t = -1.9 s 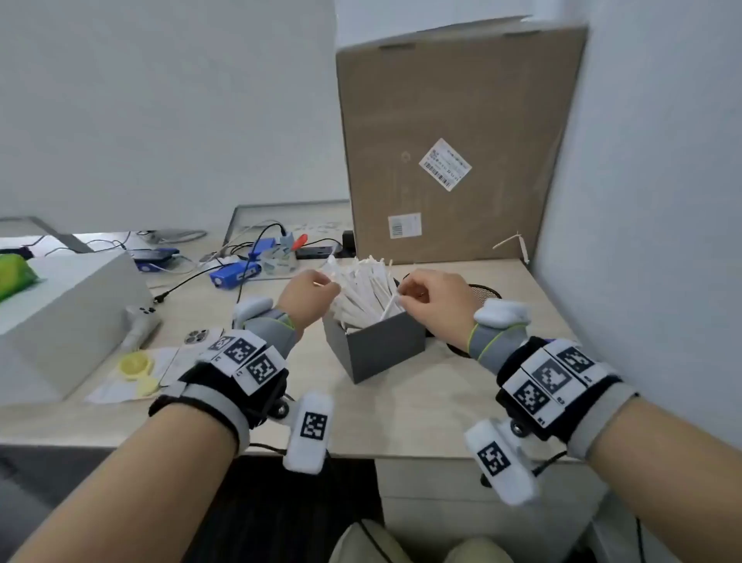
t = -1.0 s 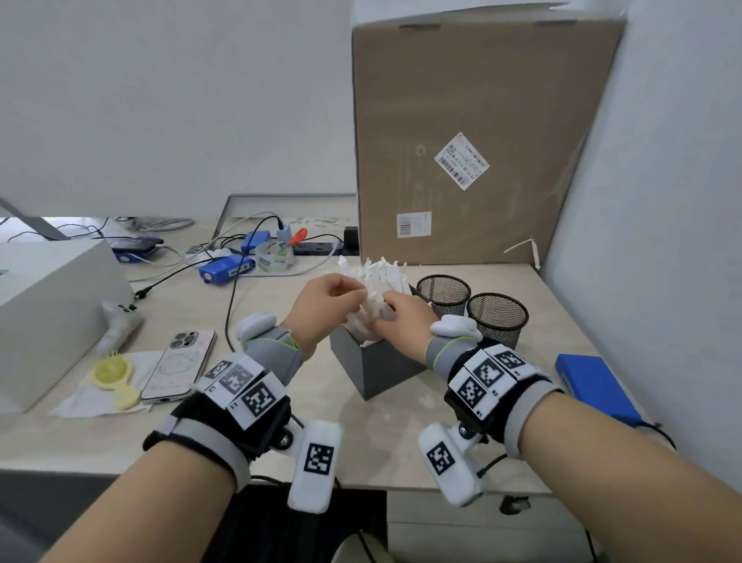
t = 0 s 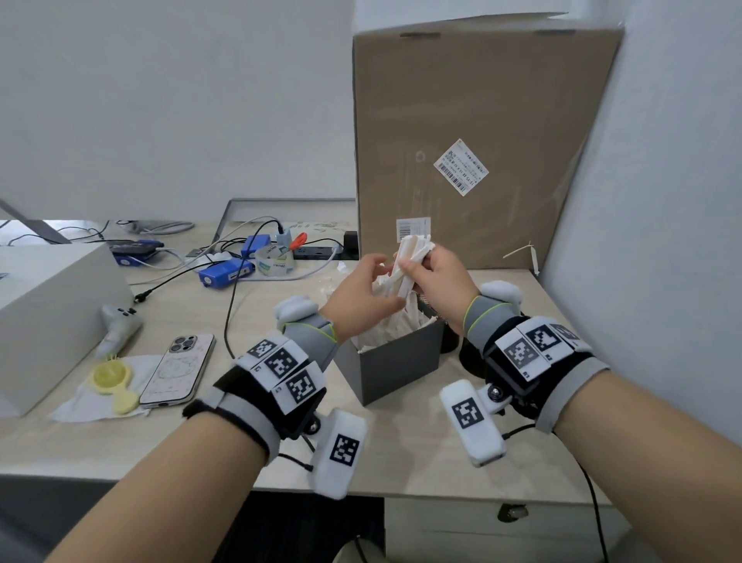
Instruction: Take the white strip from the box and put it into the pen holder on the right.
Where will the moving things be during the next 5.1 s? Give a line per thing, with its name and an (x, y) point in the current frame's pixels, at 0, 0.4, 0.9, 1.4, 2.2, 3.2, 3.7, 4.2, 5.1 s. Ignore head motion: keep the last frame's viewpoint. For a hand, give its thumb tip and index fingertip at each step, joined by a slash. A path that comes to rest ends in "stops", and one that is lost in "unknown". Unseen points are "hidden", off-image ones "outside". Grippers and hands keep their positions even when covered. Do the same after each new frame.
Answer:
bunch of white paper-wrapped strips: (403, 269) (403, 250) (355, 243) (337, 239) (322, 242) (390, 247) (452, 281) (496, 333) (536, 311)
left hand: (404, 297)/(390, 256) (415, 273)/(402, 251) (373, 253)/(380, 254) (357, 259)/(364, 254) (348, 250)/(352, 256) (405, 240)/(416, 238) (470, 281)/(468, 296) (524, 357)/(504, 362) (548, 343)/(541, 331)
right hand: (399, 258)/(395, 255) (398, 245)/(395, 233) (399, 285)/(400, 281) (370, 335)/(373, 330) (362, 331)/(366, 329) (421, 219)/(417, 220) (454, 244)/(444, 247) (505, 226)/(450, 279) (510, 272)/(509, 303)

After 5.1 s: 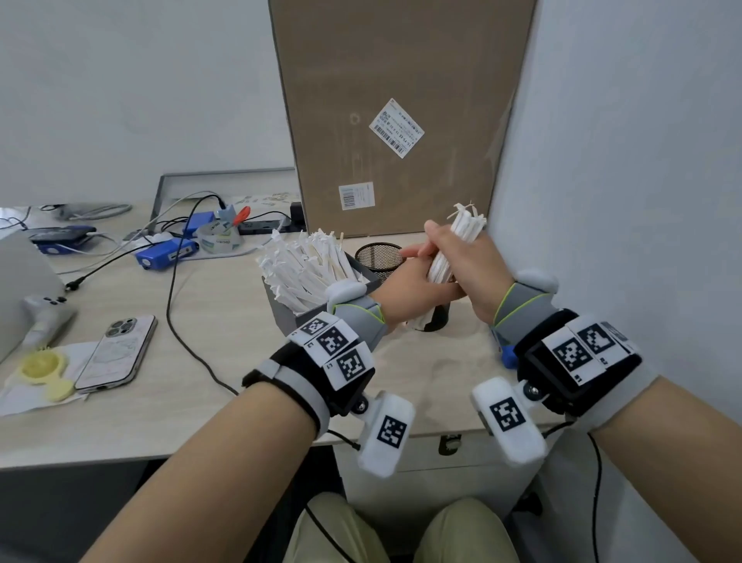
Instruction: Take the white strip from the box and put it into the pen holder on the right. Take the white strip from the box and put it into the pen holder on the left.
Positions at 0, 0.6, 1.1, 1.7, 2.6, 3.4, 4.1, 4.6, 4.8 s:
dark gray box: (304, 311) (304, 311) (304, 311) (316, 311) (301, 339) (307, 337) stops
black mesh pen holder: (436, 316) (436, 294) (474, 324) (461, 312) stops
bunch of white paper-wrapped strips: (448, 258) (529, 246) (492, 290) (458, 289) stops
bunch of white paper-wrapped strips: hidden hidden hidden hidden hidden hidden (290, 278) (279, 272) (270, 269)
left hand: (465, 288)/(461, 278) (443, 294)/(426, 290) (463, 328)/(449, 306) (385, 295)/(383, 275) (300, 304)/(298, 301) (305, 291)/(281, 279) (324, 284)/(309, 286) (279, 256)/(285, 265) (264, 248)/(268, 253)
right hand: (426, 224)/(425, 253) (535, 204)/(526, 233) (471, 259)/(468, 275) (470, 256)/(516, 236) (344, 288)/(358, 271) (355, 301)/(354, 304) stops

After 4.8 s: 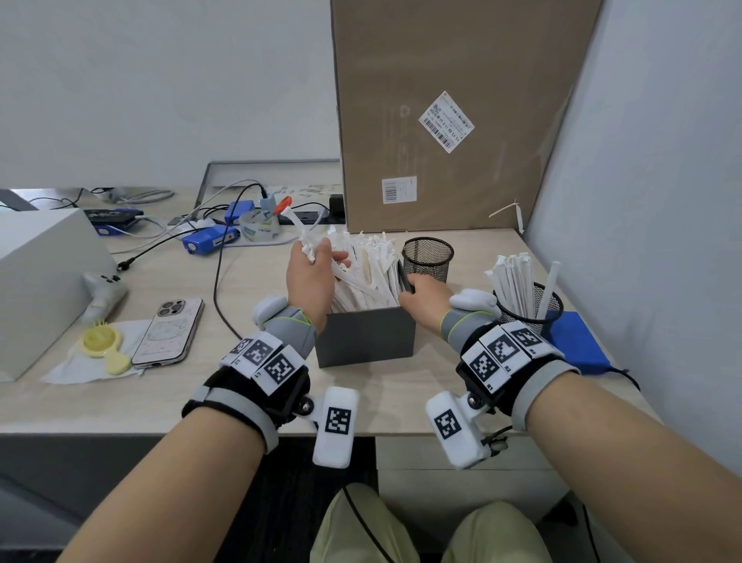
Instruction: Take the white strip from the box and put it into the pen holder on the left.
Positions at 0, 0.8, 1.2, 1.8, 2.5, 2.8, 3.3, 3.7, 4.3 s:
bunch of white paper-wrapped strips: (326, 258) (306, 221) (308, 196) (332, 224) (334, 240) (309, 242) (357, 246) (343, 245) (339, 230)
left hand: (321, 237)/(325, 242) (287, 173)/(292, 174) (280, 143)/(282, 145) (316, 188)/(308, 189) (330, 214)/(329, 215) (309, 214)/(308, 216) (369, 205)/(371, 229) (338, 220)/(349, 223) (344, 193)/(340, 202)
right hand: (406, 296)/(403, 300) (403, 292)/(407, 299) (406, 209)/(402, 215) (373, 247)/(372, 251) (379, 262)/(377, 273) (438, 224)/(429, 231) (368, 225)/(364, 233) (377, 246)/(369, 261) (412, 237)/(366, 257)

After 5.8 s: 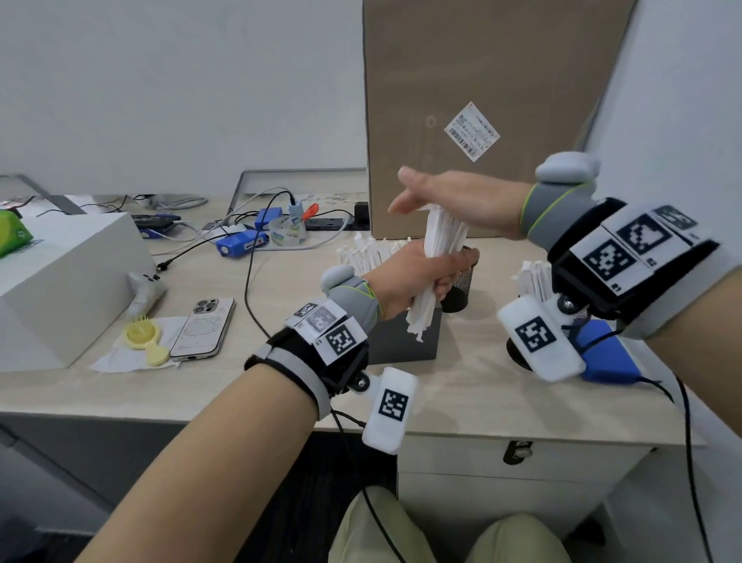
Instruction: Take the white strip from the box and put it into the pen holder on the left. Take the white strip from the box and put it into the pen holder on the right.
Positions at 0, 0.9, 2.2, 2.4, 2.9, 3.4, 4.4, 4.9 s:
bunch of white paper-wrapped strips: (434, 269) (554, 225) (592, 278) (592, 282) (569, 293) (547, 288) stops
left hand: (473, 255)/(456, 269) (547, 264)/(542, 270) (568, 321)/(498, 272) (570, 324)/(500, 279) (568, 326)/(521, 288) (570, 326)/(520, 287) (570, 324)/(536, 285) (543, 297)/(482, 259)
right hand: (403, 169)/(390, 210) (558, 155)/(550, 171) (599, 211)/(598, 226) (583, 228)/(581, 240) (544, 263)/(545, 259) (581, 222)/(563, 227) (589, 232)/(557, 230) (534, 223)/(524, 204)

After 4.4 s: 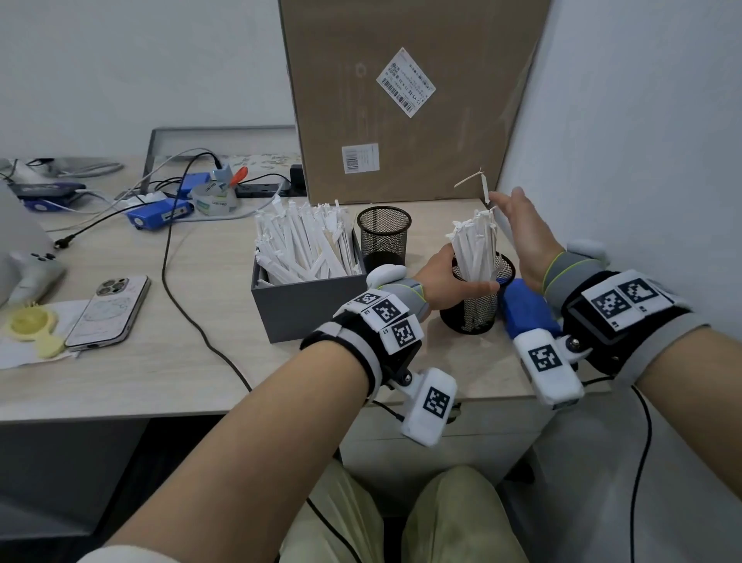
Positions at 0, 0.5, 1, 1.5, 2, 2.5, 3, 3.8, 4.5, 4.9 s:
bunch of white paper-wrapped strips: hidden hidden hidden hidden (330, 241) (345, 218) (327, 207) (256, 190) (277, 221) (272, 224)
left hand: (494, 285)/(465, 247) (467, 259)/(411, 222) (286, 231)/(262, 203) (303, 254)/(272, 207) (303, 251)/(269, 206) (347, 231)/(321, 187) (352, 228)/(346, 206) (258, 170)/(265, 172) (282, 200)/(286, 197) (275, 208)/(280, 204)
right hand: (513, 189)/(485, 189) (455, 179)/(444, 158) (316, 237)/(345, 203) (316, 251)/(333, 228) (329, 231)/(336, 230) (335, 202)/(339, 199) (316, 188)/(319, 189) (342, 217)/(332, 220) (342, 208)/(307, 232) (354, 223)/(331, 234)

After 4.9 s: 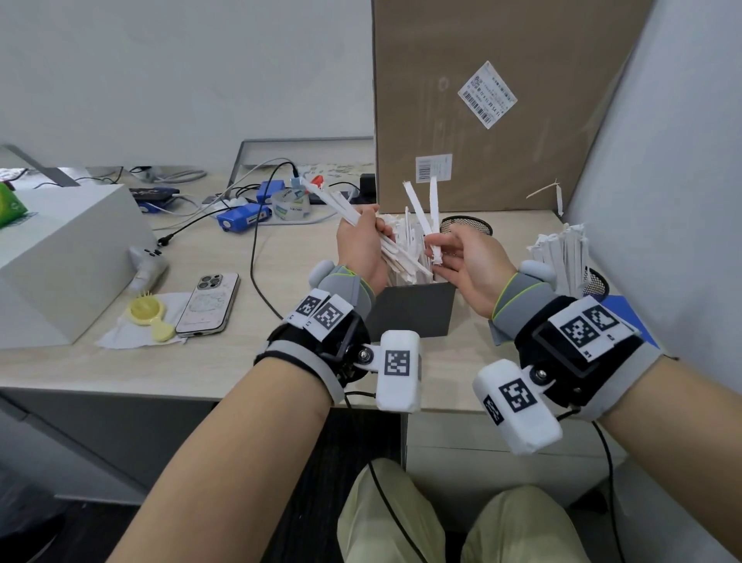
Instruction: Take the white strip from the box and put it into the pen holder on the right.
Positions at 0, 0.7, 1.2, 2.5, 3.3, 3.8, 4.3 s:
bunch of white paper-wrapped strips: (369, 230) (381, 227) (385, 211) (409, 218) (395, 214) (453, 257) (452, 259)
left hand: (370, 215)/(378, 211) (394, 215)/(398, 218) (398, 188)/(405, 199) (426, 208)/(409, 200) (419, 197)/(424, 199) (491, 257)/(495, 262) (498, 243)/(503, 256)
right hand: (447, 231)/(423, 241) (418, 243)/(403, 251) (455, 208)/(401, 215) (428, 248)/(411, 232) (453, 202)/(409, 228) (407, 165)/(398, 199) (417, 188)/(414, 208)

